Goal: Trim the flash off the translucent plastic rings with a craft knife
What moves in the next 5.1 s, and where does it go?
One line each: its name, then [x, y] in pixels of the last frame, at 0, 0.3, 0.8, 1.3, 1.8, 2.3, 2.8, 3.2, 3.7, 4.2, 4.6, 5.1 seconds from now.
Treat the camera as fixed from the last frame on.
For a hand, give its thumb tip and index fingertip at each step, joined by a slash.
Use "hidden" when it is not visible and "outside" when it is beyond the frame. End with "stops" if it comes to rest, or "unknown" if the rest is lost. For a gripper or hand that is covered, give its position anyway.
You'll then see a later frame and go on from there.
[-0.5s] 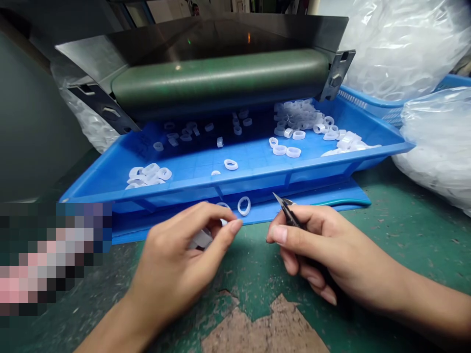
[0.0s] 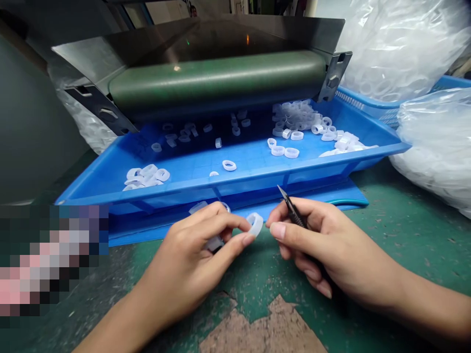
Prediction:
black craft knife: [294, 213] [288, 222] [298, 218] [296, 219] [294, 222] [300, 222] [290, 215] [290, 226] [284, 233] [272, 262] stops
translucent plastic ring: [253, 226] [262, 249] [260, 239] [254, 242] [256, 247] [257, 246] [253, 243] [257, 250] [258, 273] [239, 251] [241, 257] [243, 257]
translucent plastic ring: [214, 242] [208, 261] [209, 259] [204, 264] [208, 264] [205, 258] [204, 257] [210, 262] [213, 275] [201, 261] [204, 268] [207, 268]
left hand: [242, 226]/[248, 232] [253, 246]/[256, 266] [257, 247]/[257, 237] [243, 248]/[251, 237] [243, 245]/[256, 245] [258, 253]/[260, 240] [249, 252]/[253, 239] [261, 263]/[258, 250] [276, 293]/[275, 258] [241, 258]/[240, 242] [243, 261]/[247, 253] [246, 263]/[248, 251]
right hand: [249, 231]/[271, 230] [250, 244]/[270, 260] [253, 252]/[262, 235] [250, 259]/[262, 231] [247, 252]/[263, 246] [245, 268]/[263, 242] [235, 234]/[240, 228] [242, 262]/[272, 261] [249, 260]/[280, 282] [266, 271]/[284, 304] [259, 273]/[289, 308] [262, 269]/[286, 305]

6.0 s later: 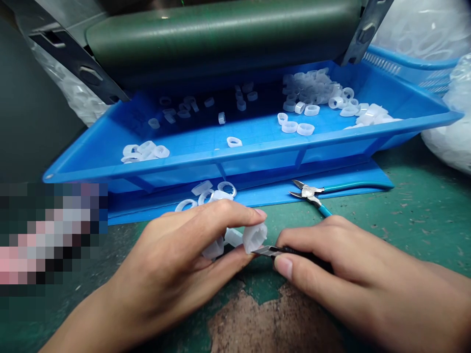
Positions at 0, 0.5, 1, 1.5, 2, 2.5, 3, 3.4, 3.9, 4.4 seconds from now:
black craft knife: [284, 253] [284, 252] [279, 290] [284, 254] [283, 255] [282, 256] [281, 253] [275, 284] [281, 254] [281, 253]
left hand: [284, 251]/[271, 211] [252, 246]/[263, 233] [301, 254]/[283, 213] [275, 250]/[266, 215] [248, 241]/[257, 232] [247, 242]/[262, 231] [248, 242]/[259, 231] [248, 244]/[263, 235] [247, 245]/[260, 225] [246, 244]/[259, 224]
right hand: [246, 263]/[247, 245] [267, 256]/[284, 293] [262, 291]/[289, 317] [270, 255]/[291, 294] [269, 254]/[286, 295] [265, 259]/[280, 295] [269, 255]/[278, 293] [262, 288]/[286, 308] [271, 257]/[280, 295] [275, 258]/[288, 294]

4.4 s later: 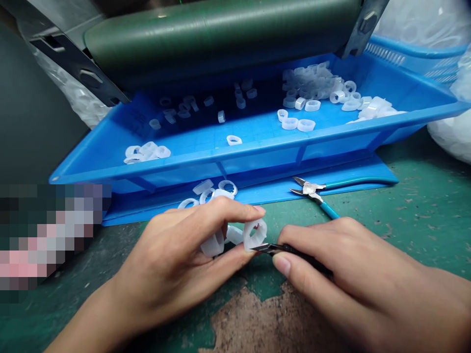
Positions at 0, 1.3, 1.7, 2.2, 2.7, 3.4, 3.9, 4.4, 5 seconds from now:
translucent plastic ring: [212, 243] [212, 243] [213, 243] [212, 242] [211, 241] [211, 239] [217, 248] [220, 250] hidden
left hand: [247, 242]/[259, 222] [248, 239]/[258, 221] [246, 240]/[258, 222] [251, 240]/[258, 219] [250, 238]/[258, 218] [250, 234]/[254, 222] [239, 234]/[250, 229] [248, 229]/[252, 231] [270, 236]/[271, 218]
right hand: [276, 255]/[289, 291] [267, 250]/[277, 267] [267, 247]/[274, 264] [293, 255]/[283, 280] [293, 251]/[281, 279] [257, 249]/[263, 241] [282, 249]/[280, 278] [292, 296]/[288, 317] [283, 266]/[290, 309]

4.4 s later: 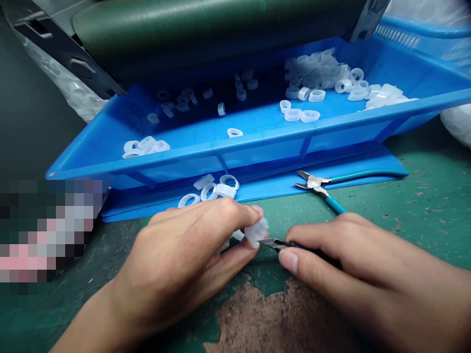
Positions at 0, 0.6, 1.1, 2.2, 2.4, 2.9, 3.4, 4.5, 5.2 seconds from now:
black craft knife: [288, 245] [289, 248] [290, 254] [292, 250] [292, 251] [290, 279] [290, 252] [291, 249] [298, 248]
translucent plastic ring: [256, 231] [258, 234] [263, 245] [261, 240] [262, 242] [264, 245] [262, 239] [261, 237] [258, 227]
left hand: [252, 225]/[256, 226] [275, 231]/[275, 212] [301, 252]/[295, 222] [257, 236]/[260, 231] [258, 240]/[262, 239] [255, 241]/[274, 245] [256, 235]/[263, 234] [258, 241]/[265, 223] [254, 234]/[264, 220]
right hand: [297, 292]/[293, 312] [288, 261]/[295, 303] [301, 294]/[301, 304] [300, 298]/[296, 296] [305, 307]/[299, 300] [285, 311]/[302, 319] [286, 278]/[294, 315] [278, 266]/[288, 291] [294, 262]/[292, 295]

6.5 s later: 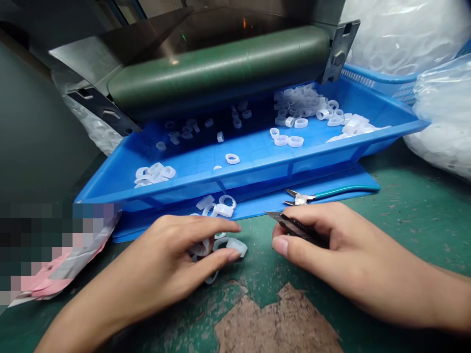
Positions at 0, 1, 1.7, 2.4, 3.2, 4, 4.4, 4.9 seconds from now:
black craft knife: [296, 227] [301, 225] [313, 230] [292, 229] [303, 215] [285, 248] [285, 255] [287, 257]
translucent plastic ring: [200, 247] [214, 251] [218, 250] [222, 258] [224, 264] hidden hidden hidden
translucent plastic ring: hidden [261, 241] [261, 240] [270, 246] [262, 242] [254, 246] [260, 253] [260, 256]
left hand: [238, 249]/[248, 235] [258, 242]/[258, 243] [270, 255]/[265, 238] [267, 254]/[271, 227] [253, 251]/[269, 220] [230, 254]/[258, 224] [237, 260]/[266, 232] [236, 261]/[265, 231]
right hand: [265, 243]/[295, 262] [257, 264]/[274, 267] [272, 250]/[271, 255] [243, 263]/[287, 277] [244, 250]/[275, 248] [262, 254]/[284, 276] [257, 260]/[263, 262] [284, 266]/[314, 303]

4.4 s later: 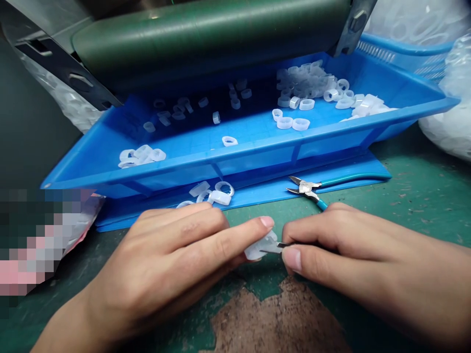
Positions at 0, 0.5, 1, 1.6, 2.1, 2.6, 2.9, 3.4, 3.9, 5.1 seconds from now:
black craft knife: [289, 247] [290, 248] [289, 250] [290, 244] [290, 243] [292, 247] [293, 260] [291, 246] [291, 246] [291, 250]
left hand: [234, 253]/[268, 221] [233, 253]/[266, 220] [234, 258]/[269, 222] [232, 246]/[263, 220] [229, 248]/[264, 221] [225, 247]/[263, 222] [222, 247]/[266, 223] [231, 247]/[262, 224] [229, 242]/[263, 224] [235, 256]/[270, 229]
right hand: [257, 252]/[264, 254] [287, 258]/[319, 297] [284, 258]/[314, 302] [297, 250]/[301, 278] [300, 286]/[299, 288] [294, 252]/[310, 286] [289, 269]/[306, 288] [292, 256]/[305, 288] [285, 256]/[300, 286] [296, 254]/[313, 293]

